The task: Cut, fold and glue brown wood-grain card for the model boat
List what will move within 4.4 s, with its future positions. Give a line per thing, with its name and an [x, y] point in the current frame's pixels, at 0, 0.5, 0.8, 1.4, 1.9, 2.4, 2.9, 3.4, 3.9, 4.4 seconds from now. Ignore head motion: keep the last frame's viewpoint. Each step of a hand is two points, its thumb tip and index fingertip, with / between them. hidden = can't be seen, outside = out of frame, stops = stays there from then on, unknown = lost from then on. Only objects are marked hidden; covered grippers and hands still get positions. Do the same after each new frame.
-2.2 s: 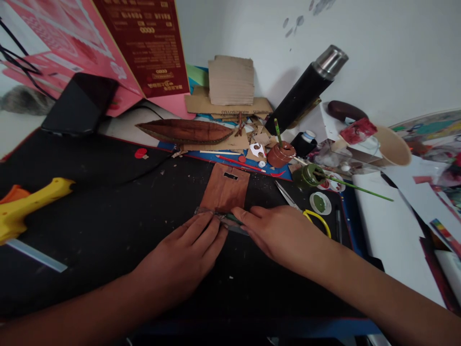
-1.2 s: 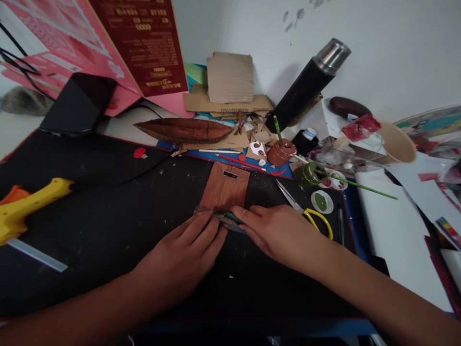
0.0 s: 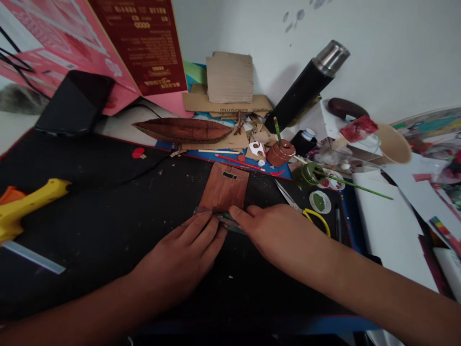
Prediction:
green and black utility knife: [236, 223] [237, 224] [239, 223] [242, 224] [245, 225] [246, 222] [243, 224] [243, 223] [245, 225] [247, 225]
right hand: [255, 225]/[232, 211] [257, 224]/[233, 212] [261, 225]/[236, 213] [265, 227]/[239, 213] [268, 229]/[243, 216] [262, 228]/[242, 212] [256, 226]/[238, 212] [265, 228]/[238, 212] [266, 230]/[242, 215] [272, 231]/[244, 216]

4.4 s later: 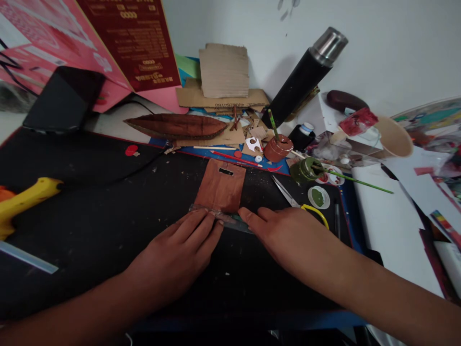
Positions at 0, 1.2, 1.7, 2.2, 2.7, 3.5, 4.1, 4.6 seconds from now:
right hand: [269, 228]/[240, 212] [257, 224]/[237, 210] [265, 226]/[239, 212] [267, 228]/[242, 213] [261, 227]/[240, 211] [263, 227]/[241, 212] [259, 224]/[239, 211] [260, 224]/[241, 211]

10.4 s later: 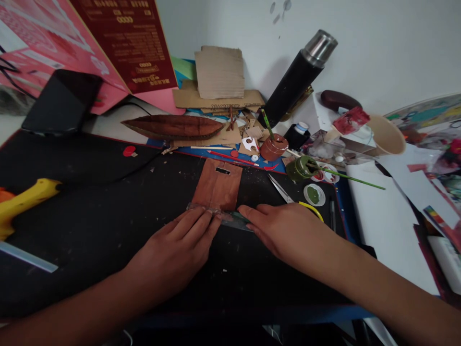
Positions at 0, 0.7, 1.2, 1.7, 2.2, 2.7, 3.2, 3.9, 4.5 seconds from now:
green and black utility knife: [243, 219] [243, 218] [244, 218] [245, 217] [243, 218] [241, 217] [241, 217] [233, 214] [231, 214]
right hand: [257, 224]/[241, 212] [254, 223]/[240, 211] [254, 224]/[240, 211] [254, 222]/[241, 210] [255, 223]/[240, 211] [257, 221]/[238, 210] [256, 221]/[237, 210] [245, 218]/[230, 208] [241, 218]/[228, 208]

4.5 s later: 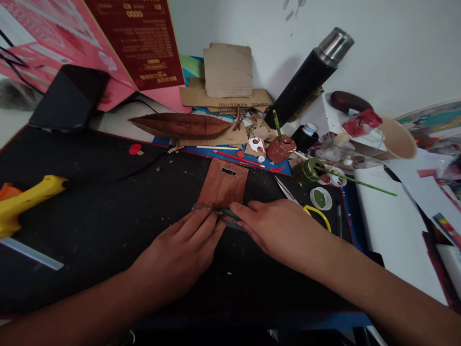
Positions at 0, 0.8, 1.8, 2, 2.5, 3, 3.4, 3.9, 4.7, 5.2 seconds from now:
clear plastic ruler: [235, 224] [235, 224] [236, 223] [235, 223] [238, 225] [240, 235] stops
green and black utility knife: [236, 216] [238, 217] [231, 190] [231, 188] [250, 178] [253, 175] [251, 175] [254, 174] stops
left hand: [213, 246]/[225, 223] [213, 246]/[226, 223] [212, 237]/[224, 221] [214, 239]/[224, 222] [215, 240]/[224, 226] [215, 248]/[225, 238] [215, 251]/[226, 242] [213, 249]/[227, 243] [220, 214]/[219, 210] [224, 181]/[232, 164]
right hand: [247, 220]/[233, 210] [248, 221]/[235, 211] [228, 200]/[217, 183] [228, 195]/[218, 176] [247, 184]/[242, 167] [248, 181]/[243, 165] [248, 182]/[242, 164] [250, 181]/[243, 165] [252, 181]/[244, 163] [253, 180]/[245, 161]

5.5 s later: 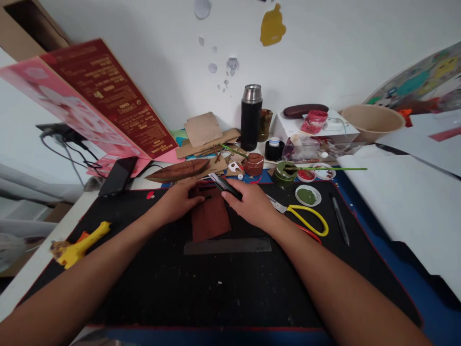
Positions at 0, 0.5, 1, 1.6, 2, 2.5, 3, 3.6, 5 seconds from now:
brown wood-grain card: [210, 213] [195, 210] stops
clear plastic ruler: [228, 246] [228, 246] [228, 246] [228, 246] [230, 249] [222, 219] [221, 220] [224, 218] [223, 215]
green and black utility knife: [226, 186] [228, 187] [227, 188] [226, 188] [226, 189] [228, 186] [228, 186] [231, 184] [221, 196]
left hand: [206, 196]/[210, 183] [174, 201]/[173, 192] [161, 220]/[162, 209] [192, 250]/[189, 245] [189, 249]/[189, 248] [190, 210]/[190, 207] [200, 231]/[208, 220] [203, 235]/[210, 217] [204, 235]/[211, 212]
right hand: [224, 193]/[218, 182] [224, 194]/[220, 185] [224, 194]/[220, 186] [224, 195]/[220, 185] [223, 195]/[220, 184] [225, 192]/[222, 183] [225, 192]/[222, 183] [226, 190]/[224, 178] [218, 201]/[212, 190]

